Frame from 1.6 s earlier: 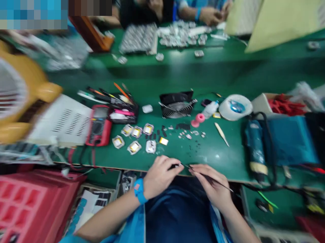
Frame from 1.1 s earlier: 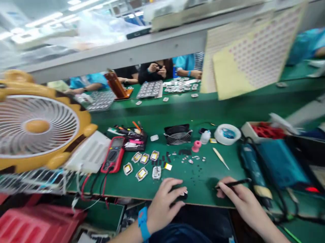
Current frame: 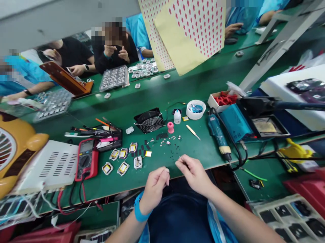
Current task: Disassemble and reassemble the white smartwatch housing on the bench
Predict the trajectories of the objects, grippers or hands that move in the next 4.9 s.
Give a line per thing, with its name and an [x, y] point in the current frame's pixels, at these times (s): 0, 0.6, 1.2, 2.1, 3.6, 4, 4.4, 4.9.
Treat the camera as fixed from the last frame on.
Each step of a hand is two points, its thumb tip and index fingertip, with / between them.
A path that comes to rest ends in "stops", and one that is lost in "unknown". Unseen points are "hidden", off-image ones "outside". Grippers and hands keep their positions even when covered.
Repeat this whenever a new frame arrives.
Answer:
black corded soldering pen: hidden hidden hidden [148, 168] [194, 172] [185, 175] [184, 180] [184, 181]
thin solder wire: [167, 171] [93, 131] [84, 113] [127, 139] stops
left hand: [167, 169]/[164, 187] [105, 150]/[107, 154] [85, 129]/[87, 130] [144, 184]/[145, 182] [141, 182]/[136, 169] [166, 177]/[164, 176] [165, 177]/[161, 182] [166, 177]/[161, 183]
right hand: [176, 161]/[181, 170] [189, 161]/[194, 165] [185, 162]/[191, 169] [170, 168]/[172, 158] [174, 174]/[177, 173] [168, 174]/[169, 178] [167, 175]/[170, 183] [167, 174]/[170, 182]

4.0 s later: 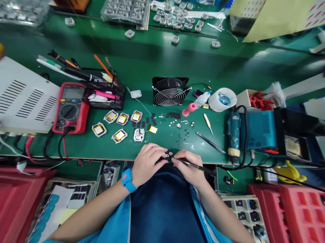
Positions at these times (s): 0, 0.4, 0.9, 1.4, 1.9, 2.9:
black corded soldering pen: [194, 165] [192, 170] stops
left hand: [168, 160]/[166, 158] [166, 159]/[162, 163] stops

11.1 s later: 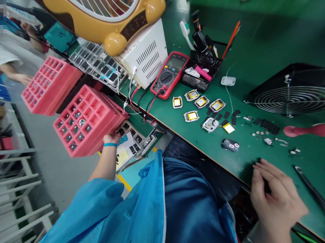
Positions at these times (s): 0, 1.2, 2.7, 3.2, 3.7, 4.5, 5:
black tweezers: [310, 186] [310, 186] [310, 186] [310, 186] [310, 186] [296, 176] [307, 186]
left hand: [112, 125]/[114, 126] [156, 129]/[154, 120] unknown
right hand: [252, 170]/[250, 169] [264, 170]/[256, 165] outside unknown

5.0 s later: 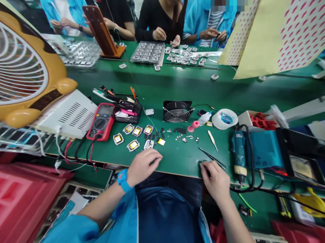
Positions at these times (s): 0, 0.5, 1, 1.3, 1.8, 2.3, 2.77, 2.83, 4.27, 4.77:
black tweezers: [212, 159] [212, 159] [212, 159] [212, 159] [212, 159] [212, 159] [208, 156] [209, 157] [160, 193] [160, 193]
white smartwatch housing: [149, 144] [149, 146] [148, 146] [148, 146] [149, 150] [155, 159] [162, 164] [162, 162] stops
small yellow-edged battery: [161, 142] [161, 142] [161, 142] [161, 142] [161, 142] [167, 154] [176, 160] stops
white sheet of blue stickers: [75, 206] [75, 206] [75, 206] [75, 206] [75, 206] [75, 206] [75, 206] [75, 206] [75, 206] [65, 222]
left hand: [160, 158]/[162, 159] [148, 152]/[155, 140] [109, 137]/[111, 130] [143, 151]/[147, 143] [149, 154]/[157, 145] [155, 163]/[154, 163] [162, 170]/[161, 164] [162, 170]/[161, 164] [70, 211]/[65, 212] [63, 216]/[58, 219]
right hand: [202, 165]/[200, 167] [202, 164]/[201, 166] [201, 164]/[201, 166] [199, 164]/[199, 167] [185, 162]/[181, 162] [167, 154]/[165, 155] [204, 159]/[206, 155] [207, 159]/[210, 156] unknown

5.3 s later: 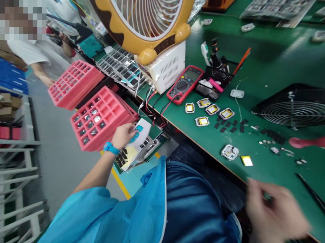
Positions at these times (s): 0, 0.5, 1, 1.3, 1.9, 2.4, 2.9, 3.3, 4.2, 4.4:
white smartwatch housing: [230, 152] [230, 152] [230, 152] [230, 152] [230, 152] [230, 152] [230, 152] [233, 146] [259, 169] [264, 172]
small yellow-edged battery: [247, 161] [247, 161] [247, 161] [247, 161] [247, 161] [247, 161] [247, 161] [247, 161] [259, 158] hidden
white sheet of blue stickers: [139, 132] [174, 166] [173, 164] [134, 144] [139, 139] stops
blue adhesive film: hidden [180, 162] [185, 158] [193, 159] [213, 164] [252, 167] [251, 176] [268, 178] stops
left hand: [137, 133]/[136, 133] [180, 165]/[175, 162] [169, 157]/[172, 155] [130, 140]/[133, 138] [192, 155]/[193, 158] [250, 172]/[249, 170] [239, 174]/[256, 162] [228, 150]/[238, 142] [272, 183]/[270, 175] [265, 173]/[275, 167]
right hand: [231, 176]/[229, 177] [179, 164]/[177, 161] [188, 160]/[185, 162] [194, 161]/[191, 162] [217, 166]/[214, 167] [253, 182]/[262, 175] [259, 183]/[260, 190] [273, 184]/[271, 189] [276, 188]/[276, 193] [276, 188]/[276, 195]

